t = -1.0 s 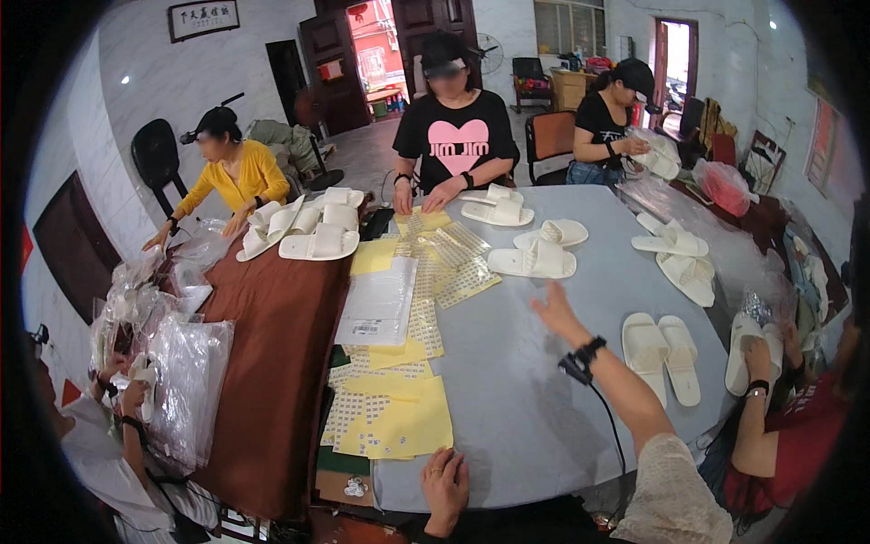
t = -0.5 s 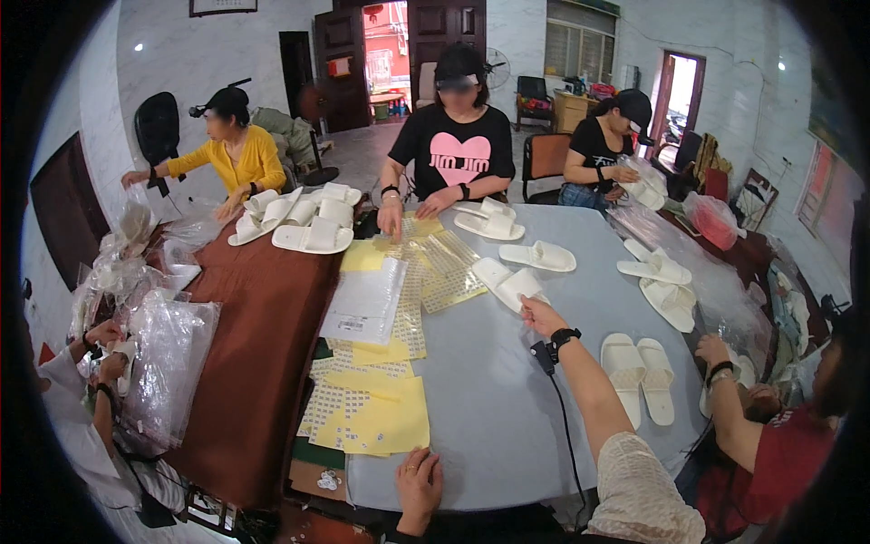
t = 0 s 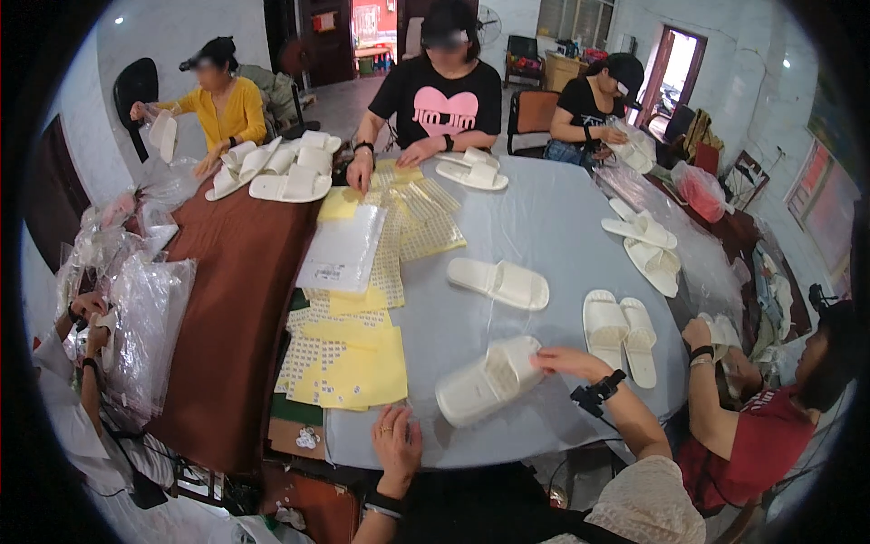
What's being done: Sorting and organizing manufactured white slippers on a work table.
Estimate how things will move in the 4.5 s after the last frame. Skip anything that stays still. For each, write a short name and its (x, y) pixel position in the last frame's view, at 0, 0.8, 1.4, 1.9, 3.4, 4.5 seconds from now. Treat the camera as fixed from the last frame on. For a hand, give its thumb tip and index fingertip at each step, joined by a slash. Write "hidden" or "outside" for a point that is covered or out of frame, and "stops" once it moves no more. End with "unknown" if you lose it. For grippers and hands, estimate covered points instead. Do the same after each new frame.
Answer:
white slipper: (489, 381) (454, 347) (455, 338) (479, 372) stops
white slipper: (499, 283) (508, 371) (512, 369) (527, 368) stops
left hand: (415, 425)/(407, 410) (450, 426)/(443, 395) (457, 394)/(439, 357) (502, 433)/(475, 398) (506, 446)/(507, 417) (391, 416)/(369, 400)
right hand: (533, 353)/(538, 366) (523, 335)/(513, 325) (524, 359)/(520, 346) (527, 397)/(530, 388) (530, 396)/(535, 394) (382, 392)/(391, 386)

